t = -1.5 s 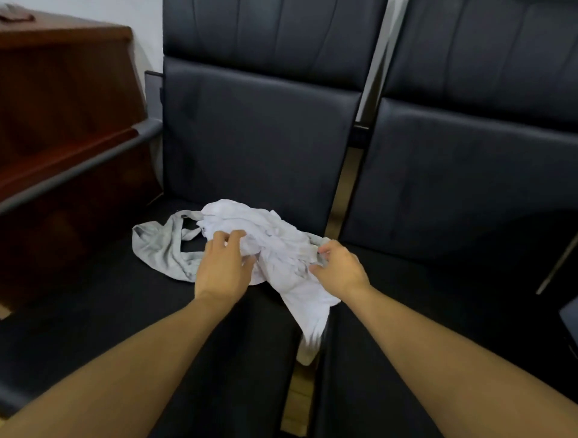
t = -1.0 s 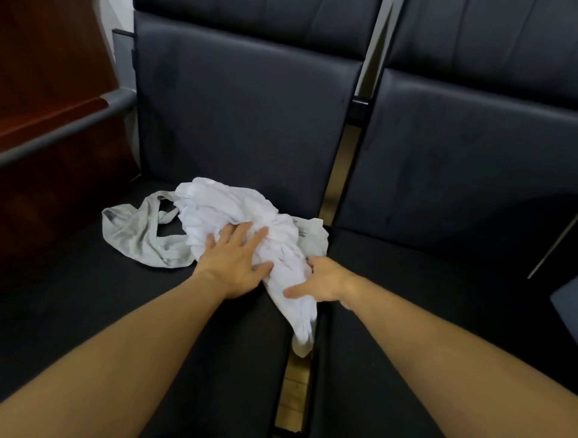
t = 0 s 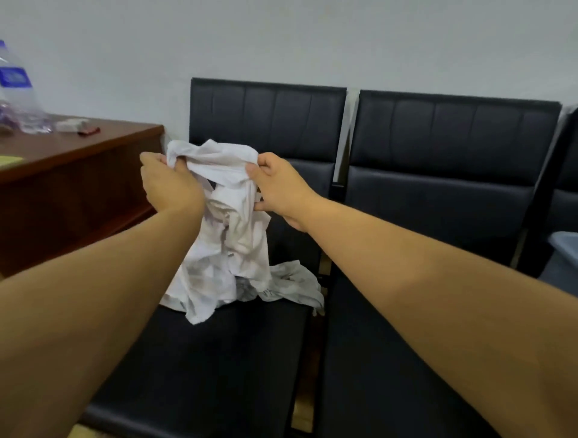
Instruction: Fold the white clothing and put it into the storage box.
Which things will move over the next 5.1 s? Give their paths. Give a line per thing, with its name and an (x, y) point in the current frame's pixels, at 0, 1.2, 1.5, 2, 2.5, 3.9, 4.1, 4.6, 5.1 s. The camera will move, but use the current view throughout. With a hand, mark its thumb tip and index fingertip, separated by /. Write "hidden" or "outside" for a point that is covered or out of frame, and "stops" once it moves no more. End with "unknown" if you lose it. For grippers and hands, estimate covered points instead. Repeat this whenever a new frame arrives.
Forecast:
white tank top: (230, 208) (340, 204) (437, 252) (447, 263) (428, 298) (464, 248) (503, 223) outside (522, 287)
left hand: (173, 155)/(168, 161) (345, 36)/(329, 53) (455, 67)/(431, 94) (476, 72)/(465, 97) (385, 207)/(364, 193) (423, 93)/(394, 2) (438, 22)/outside unknown
right hand: (249, 166)/(244, 170) (458, 38)/(438, 36) outside/(567, 10) outside outside outside outside unknown

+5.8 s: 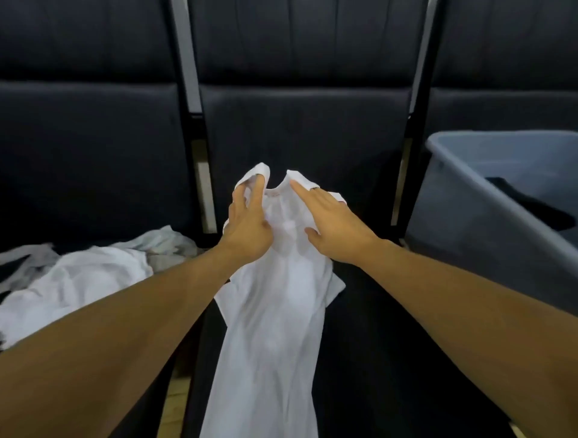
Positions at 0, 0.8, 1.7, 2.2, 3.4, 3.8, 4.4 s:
white tank top: (275, 307) (272, 339) (269, 382) (290, 385) (286, 393) (283, 395) (278, 399)
left hand: (263, 221)/(259, 172) (245, 281)/(227, 273) (194, 370)/(195, 385) (203, 366)/(206, 391) outside outside (163, 416)/(169, 405)
right hand: (308, 226)/(298, 178) (327, 276)/(339, 293) (344, 373)/(339, 397) (396, 352)/(386, 372) outside outside outside/(382, 428)

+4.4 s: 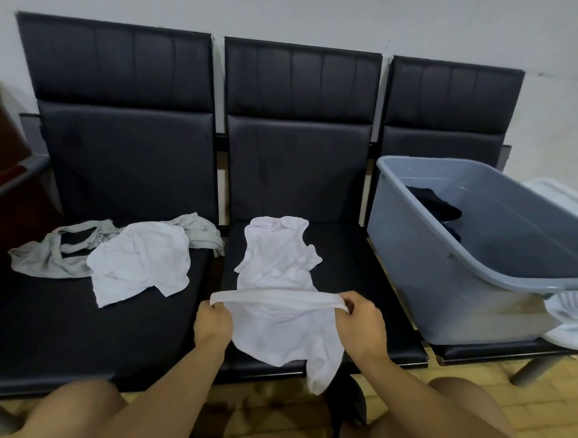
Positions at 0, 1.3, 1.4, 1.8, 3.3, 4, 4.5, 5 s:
white tank top: (280, 294) (277, 302) (277, 311) (279, 288) (283, 335) (283, 288) (290, 284) (292, 279)
left hand: (215, 304)/(215, 304) (132, 349)/(149, 348) outside/(193, 434) (182, 264)/(197, 256) (96, 351)/(116, 347) (195, 226)/(205, 232) (230, 221)/(229, 231) (247, 231)/(244, 223)
right hand: (338, 307)/(333, 302) (421, 324)/(401, 325) (424, 326)/(413, 340) (379, 252)/(361, 246) (472, 321)/(440, 321) (371, 220)/(362, 233) (344, 220)/(348, 233) (328, 229)/(327, 226)

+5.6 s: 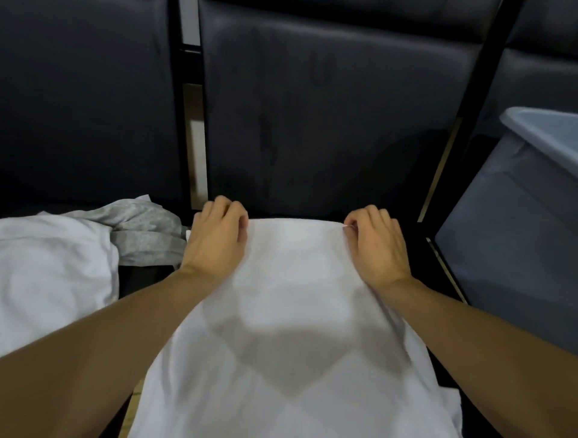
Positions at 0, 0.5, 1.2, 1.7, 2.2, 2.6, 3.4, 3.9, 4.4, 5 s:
white tank top: (294, 330) (300, 331) (295, 352) (279, 370) (267, 392) (257, 422) (274, 434) (264, 417) outside (277, 422)
left hand: (241, 228)/(243, 225) (321, 326)/(288, 296) (280, 344)/(332, 329) (188, 328)/(133, 330) (171, 308)/(163, 343) (104, 326)/(118, 302) (181, 378)/(168, 357) outside/(209, 398) (211, 358)/(166, 344) (237, 382)/(217, 387)
right hand: (351, 229)/(350, 224) (306, 272)/(295, 248) (331, 351)/(372, 338) (339, 318)/(396, 317) (331, 314)/(346, 338) (393, 328)/(390, 317) (356, 335)/(386, 327) (301, 393)/(296, 350) (317, 380)/(334, 386) (298, 397)/(335, 378)

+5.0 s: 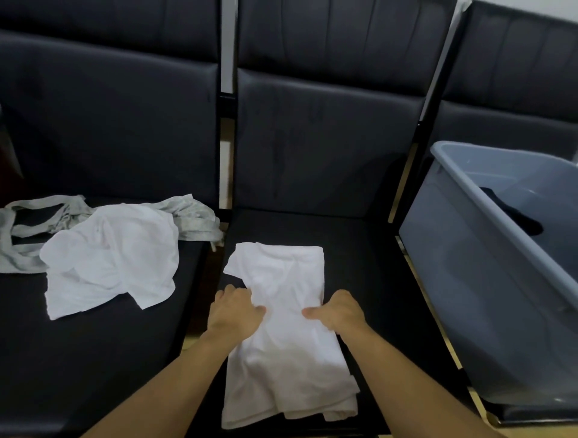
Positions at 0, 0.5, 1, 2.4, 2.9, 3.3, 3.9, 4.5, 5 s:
white tank top: (285, 330) (290, 321) (288, 293) (304, 316) (312, 317) (368, 278) outside outside hidden
left hand: (261, 304)/(248, 309) (276, 279)/(264, 297) (256, 256)/(255, 239) (274, 286)/(254, 284) (302, 295)/(289, 287) (365, 248)/(354, 246) outside outside (306, 181)/(314, 200)
right hand: (299, 315)/(323, 310) (309, 286)/(317, 302) (319, 263)/(332, 245) (339, 292)/(345, 302) (330, 301)/(337, 299) (397, 254)/(402, 245) outside outside (366, 185)/(363, 209)

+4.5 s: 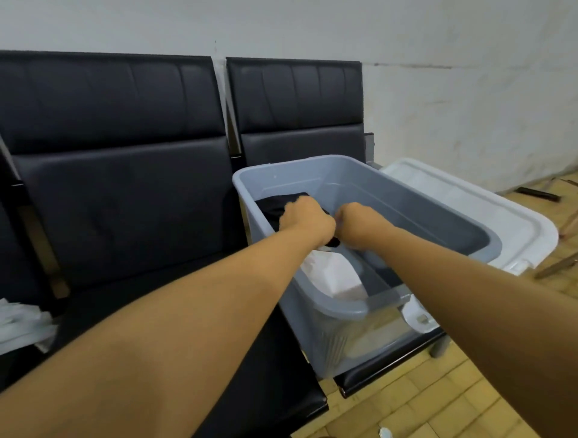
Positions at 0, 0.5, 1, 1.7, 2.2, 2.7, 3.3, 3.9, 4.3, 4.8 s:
small white garment: outside outside outside outside outside outside (76, 389) (101, 391) (86, 405) (106, 424)
left hand: (318, 219)/(312, 217) (41, 261)/(67, 273) outside outside unknown
right hand: (336, 228)/(342, 235) (101, 245)/(109, 267) outside outside outside (76, 84)/(84, 97) (189, 395)/(198, 399) (151, 345)/(168, 326) (90, 380)/(89, 382) (102, 392)/(116, 379)

